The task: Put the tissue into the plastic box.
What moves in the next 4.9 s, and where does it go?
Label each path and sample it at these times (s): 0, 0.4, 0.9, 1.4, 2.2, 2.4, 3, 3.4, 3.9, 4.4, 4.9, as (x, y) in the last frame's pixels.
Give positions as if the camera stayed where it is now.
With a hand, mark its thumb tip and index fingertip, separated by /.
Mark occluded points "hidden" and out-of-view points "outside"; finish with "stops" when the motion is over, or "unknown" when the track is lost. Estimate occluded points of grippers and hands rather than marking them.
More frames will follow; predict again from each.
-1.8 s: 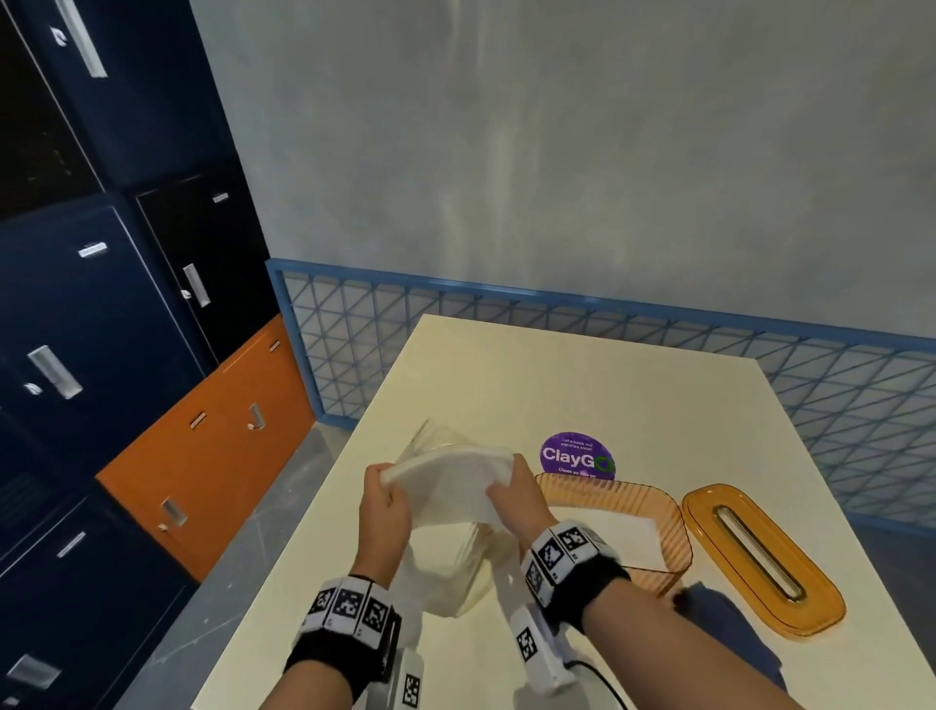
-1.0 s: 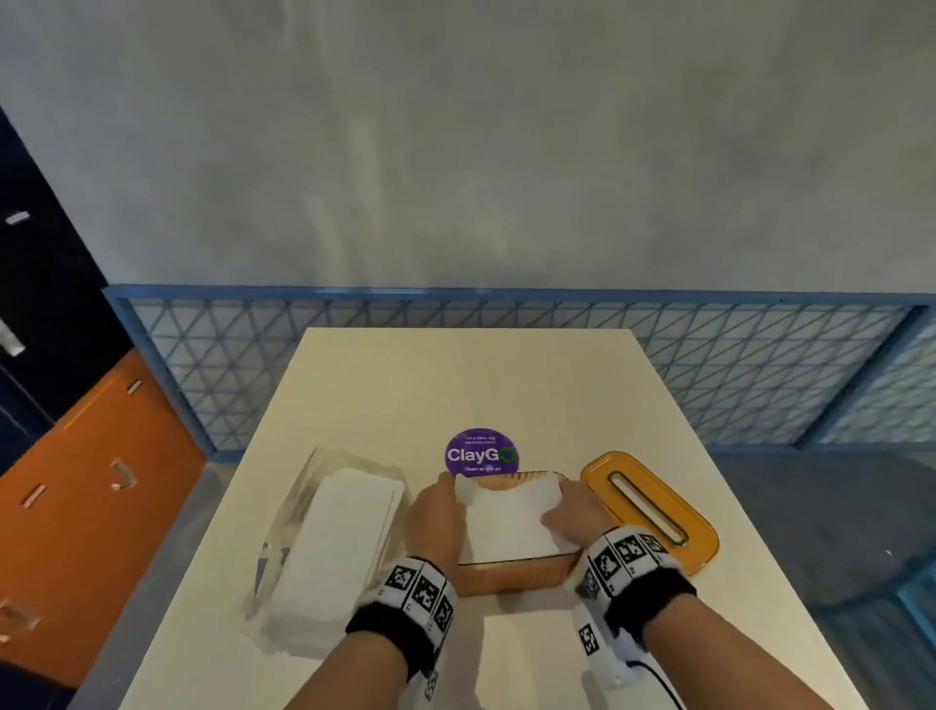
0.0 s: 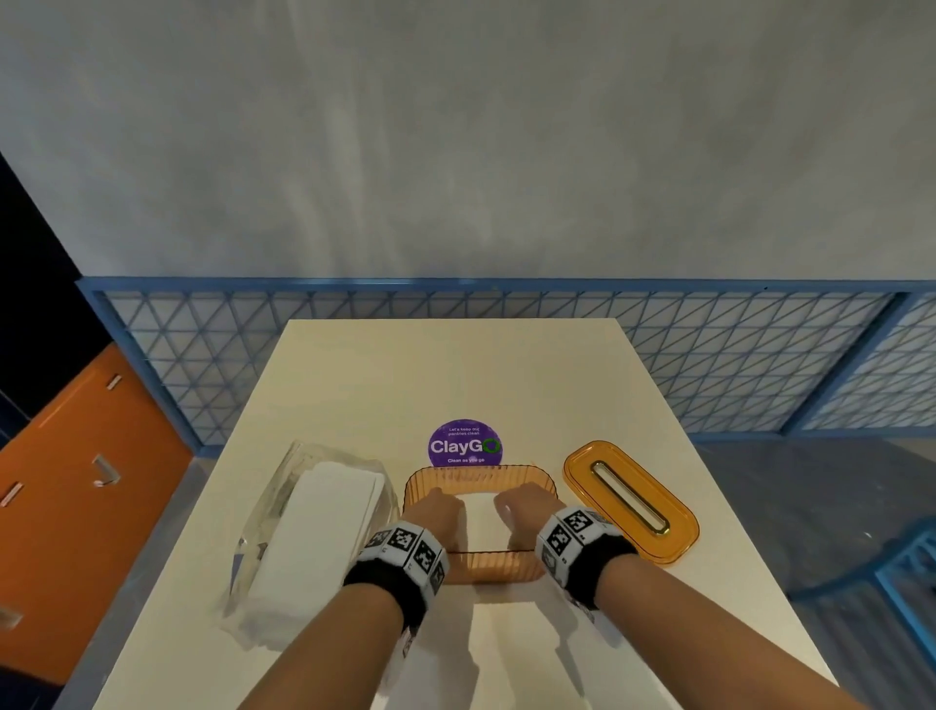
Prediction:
white tissue bundle: hidden hidden hidden (323, 493) (326, 493) (323, 489) (357, 452) (344, 450) (308, 468) (303, 488) (305, 531)
left hand: (453, 521)/(460, 502) (360, 510)/(333, 501) (358, 511)/(327, 513) (313, 516)/(317, 496) (341, 520)/(342, 511) (328, 518)/(331, 509) (323, 511)/(333, 473) (321, 512)/(304, 464) (250, 485)/(256, 459) (238, 499)/(242, 471) (253, 559)/(255, 532)
right hand: (514, 534)/(507, 508) (545, 478)/(545, 463) (553, 487)/(545, 463) (552, 487)/(546, 463) (553, 488)/(544, 470) (553, 489)/(545, 470) (373, 396)/(354, 446) (357, 444)/(347, 426) (347, 457)/(334, 435) (343, 481)/(346, 442) (362, 510)/(355, 486)

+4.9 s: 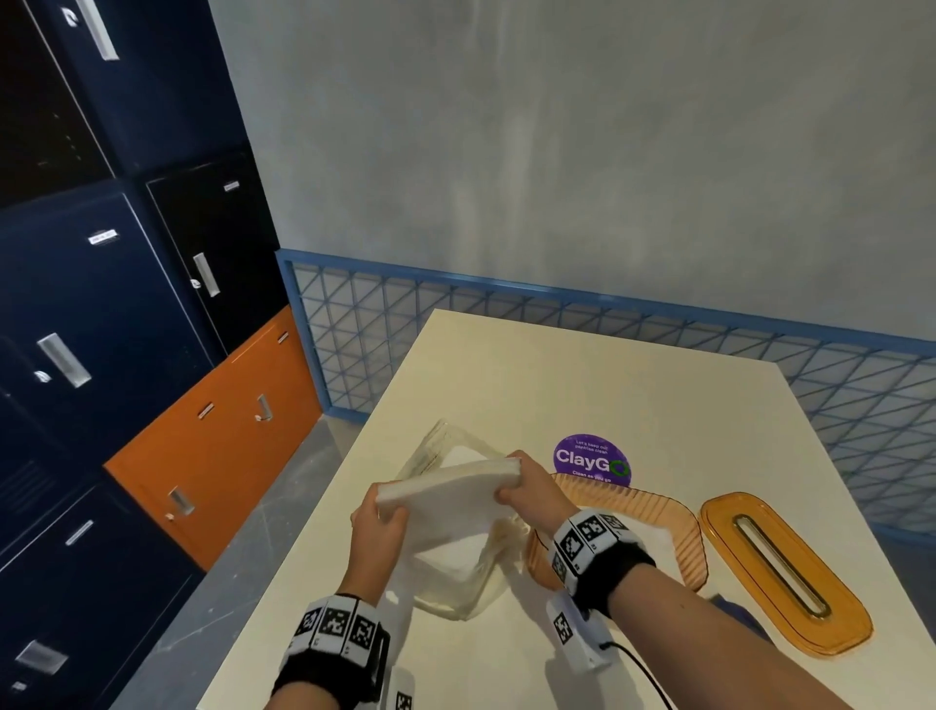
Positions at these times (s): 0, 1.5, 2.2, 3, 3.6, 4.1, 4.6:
white tissue bundle: (449, 501) (462, 472) (584, 489) (624, 540) (611, 542) stops
left hand: (405, 512)/(410, 489) (425, 465)/(428, 458) (521, 467)/(510, 478) (572, 527)/(603, 501) (563, 537)/(601, 518) (468, 508)/(453, 501) (490, 508)/(459, 509)
right hand: (500, 496)/(496, 472) (503, 443)/(503, 439) (636, 486)/(630, 476) (657, 531)/(648, 489) (648, 570)/(625, 528) (676, 515)/(678, 501) (680, 516)/(681, 508)

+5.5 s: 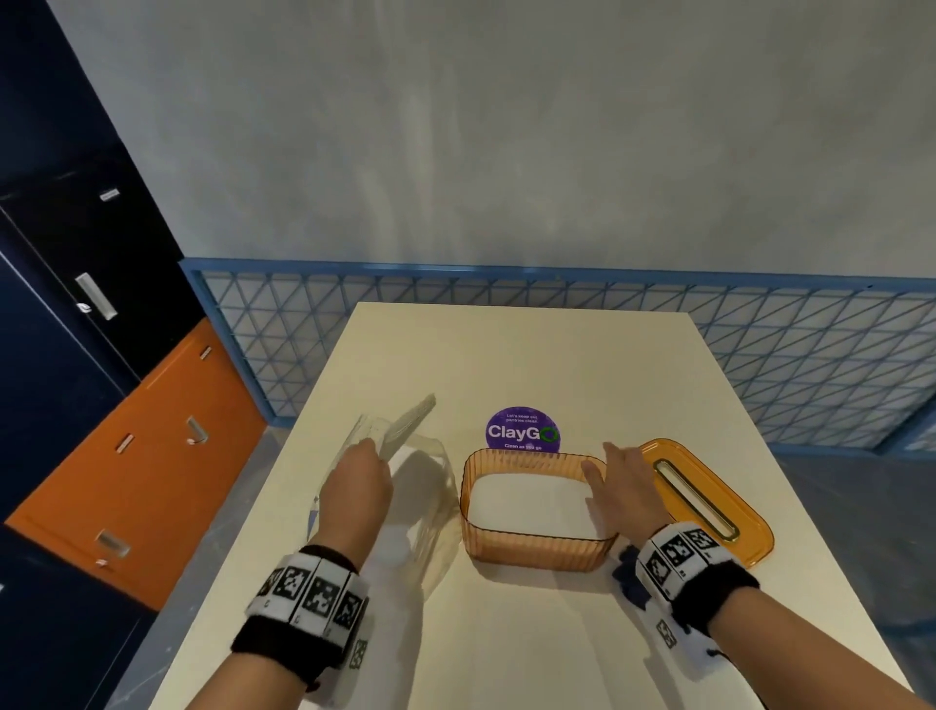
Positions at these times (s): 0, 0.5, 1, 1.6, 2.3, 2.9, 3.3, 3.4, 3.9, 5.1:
white tissue bundle: (398, 435) (517, 445) (548, 431) (554, 478) (552, 495) (546, 503) stops
white tissue bundle: hidden hidden hidden hidden hidden hidden hidden hidden (400, 469) (498, 417)
left hand: (371, 456)/(374, 456) (497, 509)/(490, 448) (482, 448)/(479, 415) (487, 474)/(482, 444) (480, 477)/(494, 447) (499, 499)/(522, 489) (420, 491)/(406, 482) (431, 501)/(404, 491) (435, 501)/(408, 490) (486, 463)/(505, 428)
right hand: (584, 461)/(599, 450) (527, 435)/(513, 425) (583, 431)/(573, 406) (581, 477)/(577, 457) (583, 485)/(570, 447) (558, 519)/(535, 491) (608, 472)/(603, 454) (609, 471)/(599, 463) (610, 470)/(600, 466) (516, 372)/(497, 415)

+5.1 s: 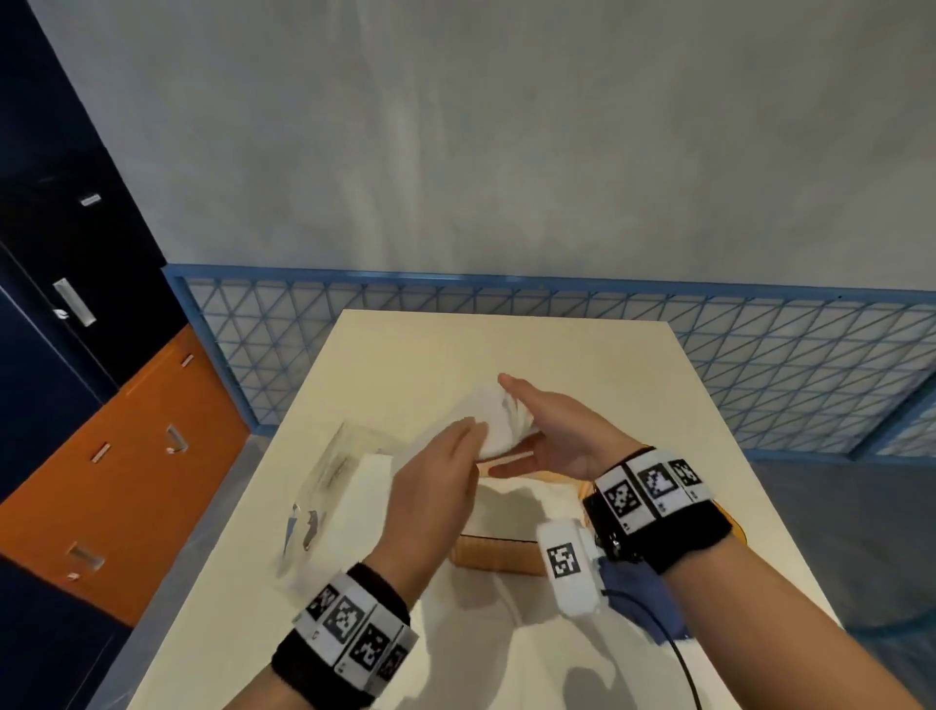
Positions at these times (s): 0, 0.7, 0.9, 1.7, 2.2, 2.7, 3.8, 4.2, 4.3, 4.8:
white tissue bundle: (475, 423) (509, 429) (514, 426) (529, 476) (528, 492) (522, 500) stops
left hand: (463, 469)/(482, 434) (449, 423)/(438, 390) (449, 414)/(460, 399) (462, 464)/(467, 448) (463, 483)/(451, 429) (470, 509)/(497, 488) (480, 496)/(494, 473) (415, 509)/(382, 500) (416, 510)/(382, 500) (390, 499)/(386, 504)
right hand: (493, 379)/(475, 421) (552, 417)/(546, 403) (549, 428)/(571, 390) (564, 481)/(572, 453) (568, 490)/(582, 442) (555, 518)/(529, 469) (549, 519)/(534, 477) (586, 473)/(583, 458) stops

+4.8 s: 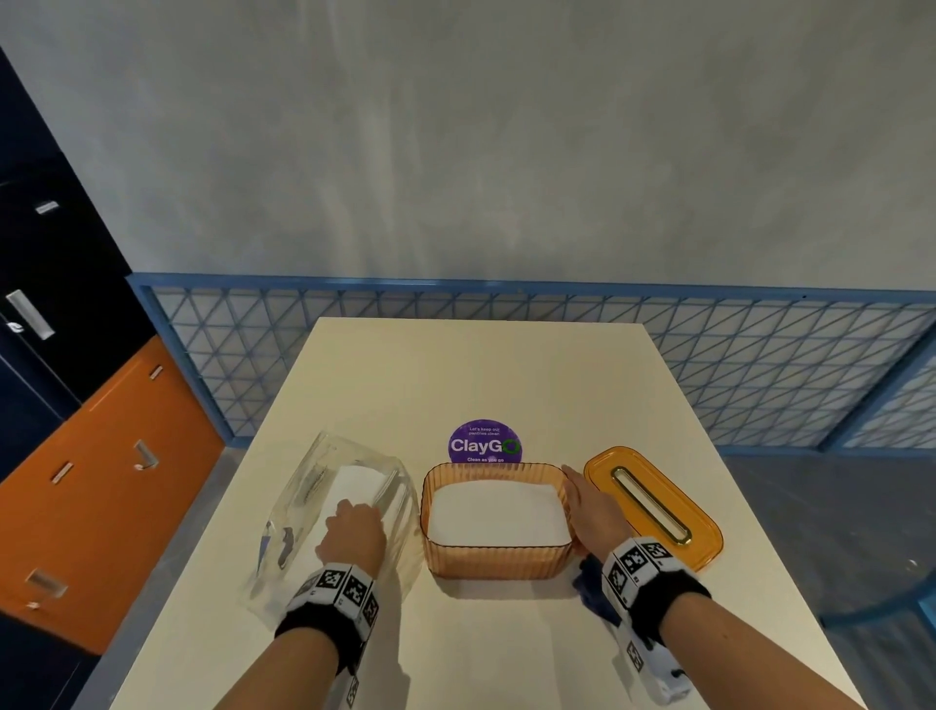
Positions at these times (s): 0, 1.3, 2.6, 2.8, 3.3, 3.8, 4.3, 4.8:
white tissue bundle: (355, 487) (469, 435) (495, 423) (521, 430) (551, 434) (561, 455) (551, 453) (507, 467)
left hand: (369, 512)/(365, 517) (439, 484)/(463, 420) (476, 442)/(473, 399) (527, 471)/(519, 447) (517, 458)/(516, 447) (444, 524)/(441, 460) (363, 518)/(392, 506) (383, 435)/(391, 417)
right hand: (567, 478)/(564, 462) (492, 384)/(479, 406) (508, 405)/(481, 425) (518, 408)/(504, 416) (580, 423)/(578, 407) (584, 454)/(582, 443) (576, 446)/(569, 432) (557, 443)/(536, 424)

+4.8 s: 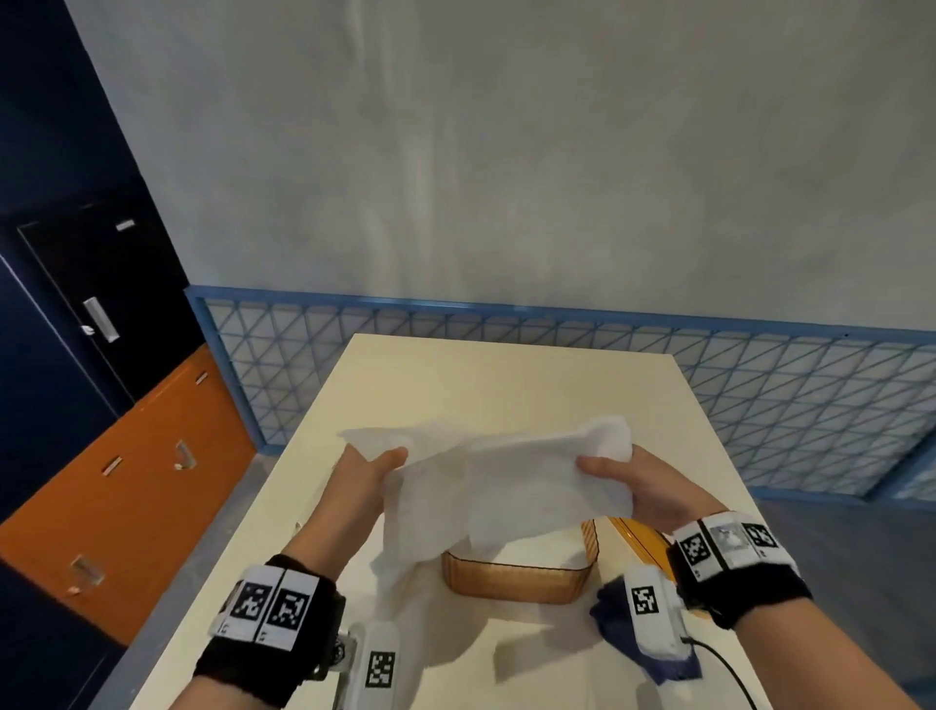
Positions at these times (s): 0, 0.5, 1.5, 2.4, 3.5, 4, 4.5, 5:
white tissue bundle: (526, 485) (467, 480) (580, 427) (563, 458) (516, 511) (520, 496) (538, 498) (519, 446)
left hand: (411, 445)/(419, 429) (442, 412)/(428, 388) (509, 390)/(505, 395) (493, 410)/(491, 422) (455, 491)/(452, 437) (461, 473)/(449, 449) (464, 445)/(461, 447) (455, 428)/(503, 426)
right hand: (577, 463)/(557, 445) (511, 481)/(488, 461) (609, 435)/(602, 422) (588, 433)/(571, 434) (545, 500)/(547, 474) (552, 489)/(553, 468) (564, 489)/(561, 463) (552, 452)/(541, 426)

